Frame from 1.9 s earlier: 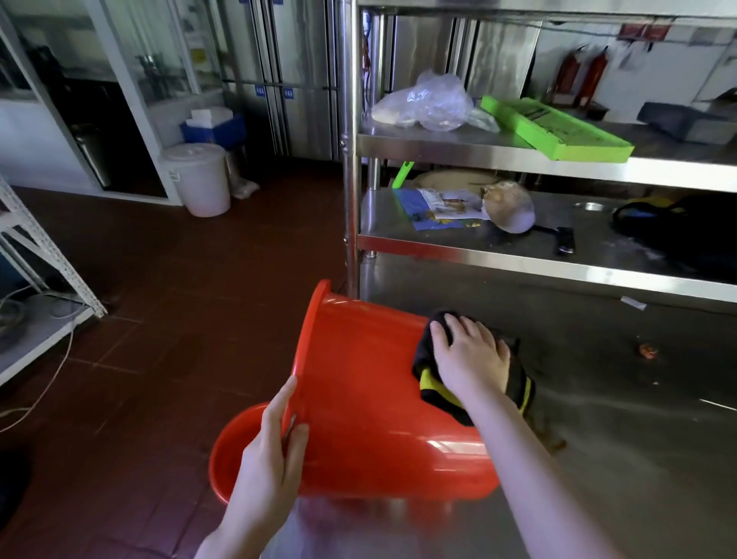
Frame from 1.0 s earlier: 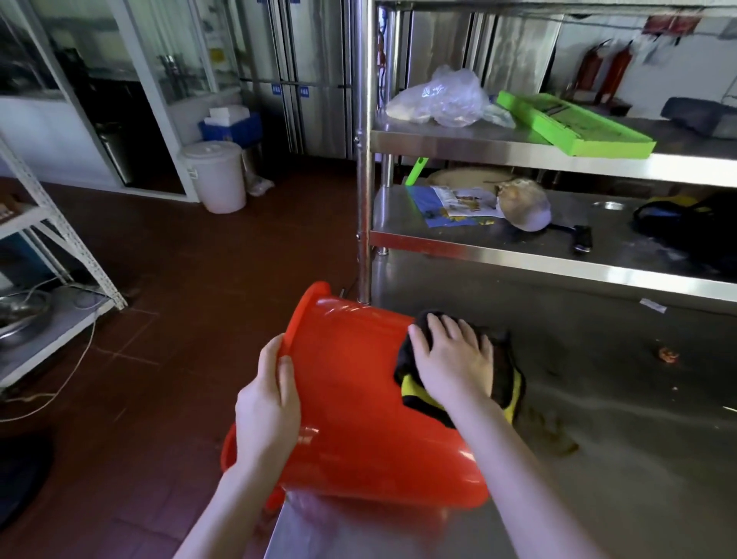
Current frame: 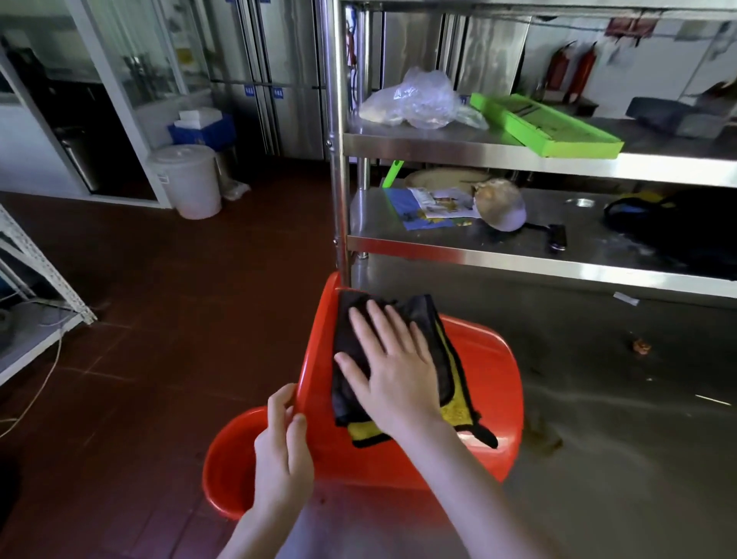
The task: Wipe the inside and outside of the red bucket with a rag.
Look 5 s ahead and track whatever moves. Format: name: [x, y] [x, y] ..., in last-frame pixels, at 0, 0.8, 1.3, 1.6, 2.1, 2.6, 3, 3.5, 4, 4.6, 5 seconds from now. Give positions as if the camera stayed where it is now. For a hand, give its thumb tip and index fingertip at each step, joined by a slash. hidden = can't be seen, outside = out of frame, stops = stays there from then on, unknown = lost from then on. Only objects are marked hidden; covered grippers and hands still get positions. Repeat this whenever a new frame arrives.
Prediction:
red bucket with green handle grip: [403, 398] [370, 419] [360, 424] [358, 432] [352, 432] [357, 425] [347, 432] [340, 443] [361, 427] [353, 434] [350, 447]
black and yellow rag: [401, 369] [361, 384] [461, 391] [340, 386] [459, 398] [375, 385] [391, 377] [410, 400] [344, 384] [352, 386] [397, 412]
left hand: [293, 415]/[302, 392] [265, 343]/[274, 331] [238, 414]/[250, 384] [224, 424]/[236, 402] [265, 349]/[268, 333] [250, 383]/[255, 355] [233, 415]/[244, 379] [276, 317]/[264, 297] [255, 379]/[243, 337] [239, 416]/[227, 369] [291, 326]/[271, 293]
right hand: [345, 350]/[361, 314] [294, 363]/[315, 328] [421, 349]/[431, 333] [262, 376]/[284, 335] [412, 363]/[427, 339] [313, 367]/[329, 328] [323, 343]/[340, 322] [347, 372]/[371, 334] [273, 370]/[299, 329] [284, 368]/[306, 330] [331, 391]/[350, 350]

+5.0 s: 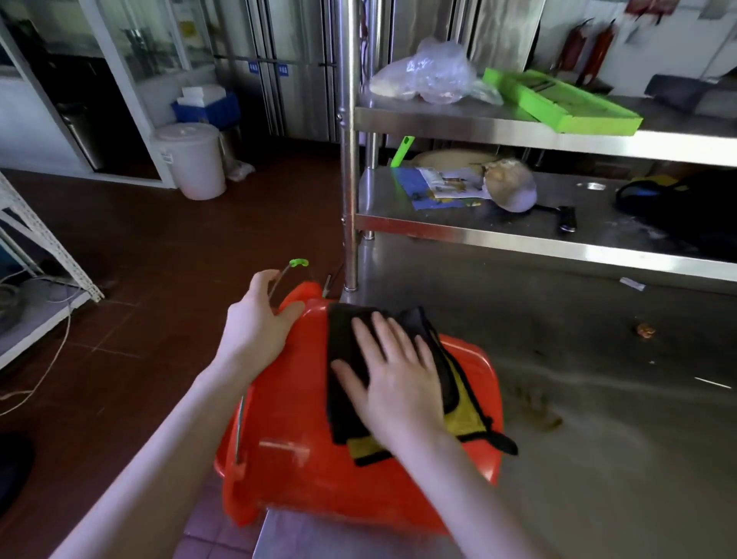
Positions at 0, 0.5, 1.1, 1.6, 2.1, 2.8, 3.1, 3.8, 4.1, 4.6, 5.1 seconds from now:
red bucket with green handle grip: [359, 415] [384, 398] [364, 399] [359, 398] [356, 418] [358, 422] [356, 420] [336, 418] [320, 360] [223, 365] [118, 412]
black and yellow rag: [405, 383] [371, 351] [418, 352] [385, 384] [403, 358] [408, 353] [383, 398] [449, 421] [461, 435] [446, 484] [402, 471]
left hand: [303, 298]/[282, 266] [288, 352]/[270, 310] [267, 373]/[250, 343] [286, 333]/[259, 277] [259, 389]/[237, 336] [260, 380]/[249, 339] [264, 370]/[247, 330] [272, 392]/[266, 370] [266, 346]/[258, 293] [211, 421]/[222, 370] [102, 476]/[122, 432]
right hand: [342, 360]/[360, 323] [309, 337]/[321, 300] [354, 315]/[364, 296] [327, 390]/[335, 341] [335, 326]/[344, 306] [343, 319]/[345, 302] [326, 426]/[320, 368] [422, 429]/[402, 403] [455, 408]/[443, 388] [391, 454]/[380, 431] [229, 356]/[252, 349]

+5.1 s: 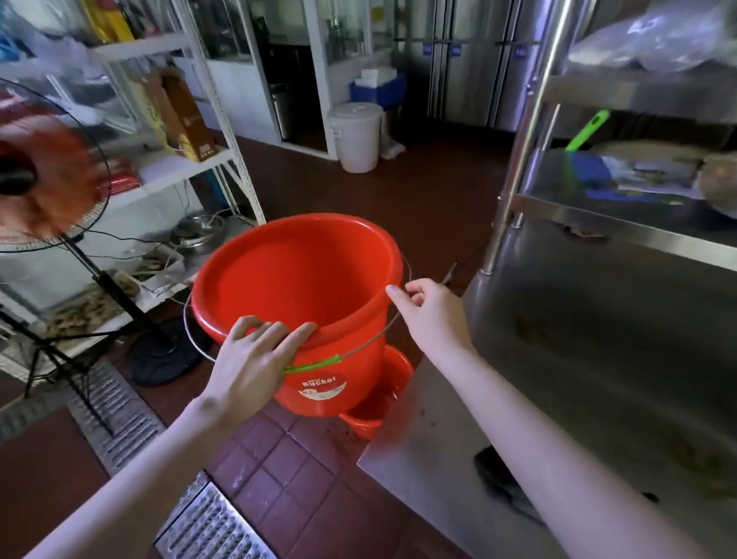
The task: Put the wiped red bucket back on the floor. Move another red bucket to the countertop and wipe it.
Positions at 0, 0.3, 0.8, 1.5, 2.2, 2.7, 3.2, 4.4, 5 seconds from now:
red bucket with green handle grip: [305, 305] [186, 298] [161, 284] [222, 223] [274, 320] [289, 314] [324, 353] stops
red bucket with dirt specks: [380, 398] [380, 398] [380, 398] [380, 398] [380, 398] [380, 398] [357, 362] [300, 290] [258, 283]
left hand: [288, 346]/[306, 320] [224, 367]/[247, 345] [210, 367]/[229, 344] [215, 328]/[199, 331] [257, 367]/[248, 364] [273, 356]/[271, 361] [329, 384]/[324, 376] [269, 326]/[271, 308] [229, 274]/[235, 246]
right hand: [392, 286]/[406, 289] [315, 317]/[337, 325] [291, 334]/[309, 323] [289, 303]/[305, 287] [309, 350]/[320, 343] [327, 349]/[335, 341] [392, 397]/[409, 384] [369, 339]/[390, 316] [393, 351]/[436, 308]

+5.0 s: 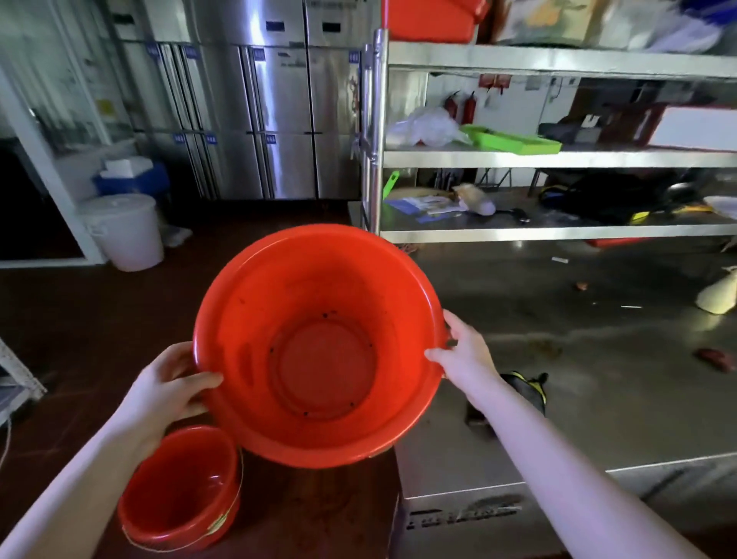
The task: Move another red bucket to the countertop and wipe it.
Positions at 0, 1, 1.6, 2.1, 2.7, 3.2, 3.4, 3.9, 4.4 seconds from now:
red bucket with dirt specks: [321, 346] [445, 284] [483, 283] [499, 278] [525, 281] stops
black and yellow rag: [516, 398] [516, 398] [502, 403] [514, 404] [587, 284] [563, 297] [551, 322] [559, 306] [568, 287]
left hand: [219, 380]/[212, 346] [404, 293]/[389, 281] [445, 287]/[436, 289] [463, 291]/[447, 265] [558, 288]/[545, 293] [517, 304]/[502, 297] [542, 304]/[519, 304] [556, 304]/[532, 306] [523, 306]/[504, 300]
right hand: [426, 352]/[435, 306] [526, 269]/[522, 253] [516, 399]/[500, 379] [521, 382]/[513, 377] [600, 258]/[588, 253] [571, 266]/[564, 278] [551, 289]/[554, 310] [567, 277]/[570, 296] [579, 261]/[576, 276]

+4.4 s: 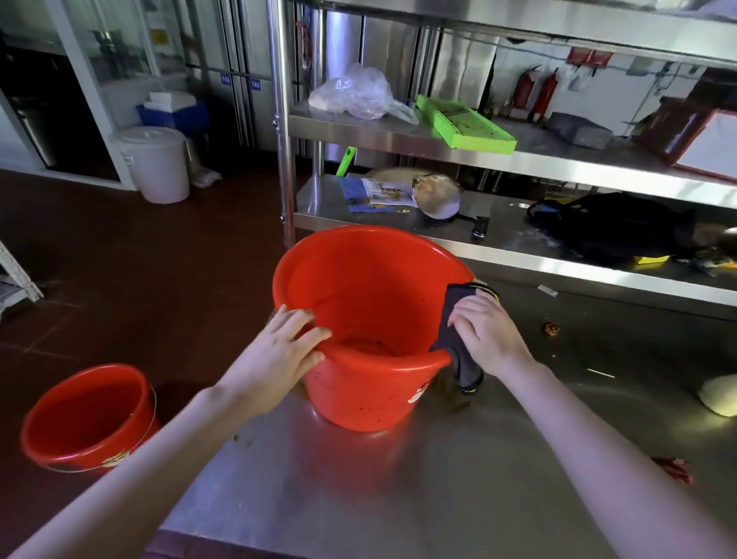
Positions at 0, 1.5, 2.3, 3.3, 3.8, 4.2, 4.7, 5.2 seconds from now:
red bucket with dirt specks: [373, 323] [368, 320] [367, 319] [371, 332] [381, 335] [380, 339] [374, 334] [370, 357]
black and yellow rag: [466, 337] [436, 375] [439, 377] [462, 349] [448, 396] [451, 388] [455, 371] [412, 456]
left hand: [322, 354]/[325, 337] [380, 384]/[365, 368] [367, 377]/[356, 369] [326, 364]/[340, 355] [300, 348]/[304, 336] [311, 360]/[308, 355] [314, 365]/[309, 358] [256, 348]/[273, 304]
right hand: [464, 309]/[459, 327] [405, 347]/[407, 376] [402, 348]/[407, 375] [452, 327]/[459, 350] [421, 360]/[429, 388] [431, 358]/[434, 384] [442, 344]/[449, 369] [317, 450]/[349, 467]

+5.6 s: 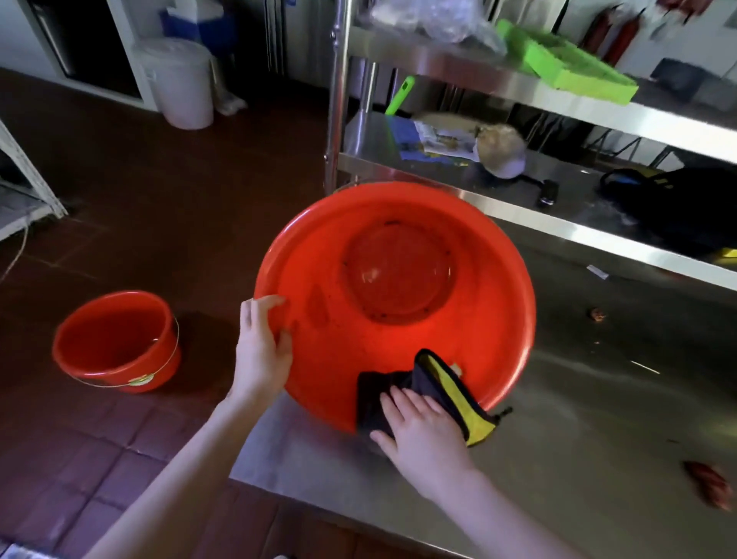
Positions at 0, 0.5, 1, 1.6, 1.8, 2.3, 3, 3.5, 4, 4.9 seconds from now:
red bucket with dirt specks: [395, 305] [398, 299] [416, 268] [417, 279] [419, 273] [405, 255] [387, 265] [400, 273] [389, 258] [397, 259]
black and yellow rag: [424, 401] [416, 378] [411, 324] [378, 356] [391, 339] [376, 325] [393, 285] [362, 344] [380, 292] [397, 289]
left hand: [280, 332]/[280, 300] [307, 322]/[295, 305] [324, 315]/[310, 301] [329, 324]/[310, 311] [330, 325]/[314, 312] [326, 327]/[307, 313] [302, 288]/[304, 263] [309, 327]/[303, 300] [314, 327]/[305, 300] [294, 293]/[295, 253]
right hand: [370, 427]/[381, 386] [375, 400]/[391, 379] [380, 309]/[399, 295] [346, 348]/[361, 328] [360, 326]/[376, 306] [347, 314]/[362, 293] [368, 276]/[381, 264] [332, 341]/[343, 319] [350, 285]/[362, 269] [369, 280]/[382, 269]

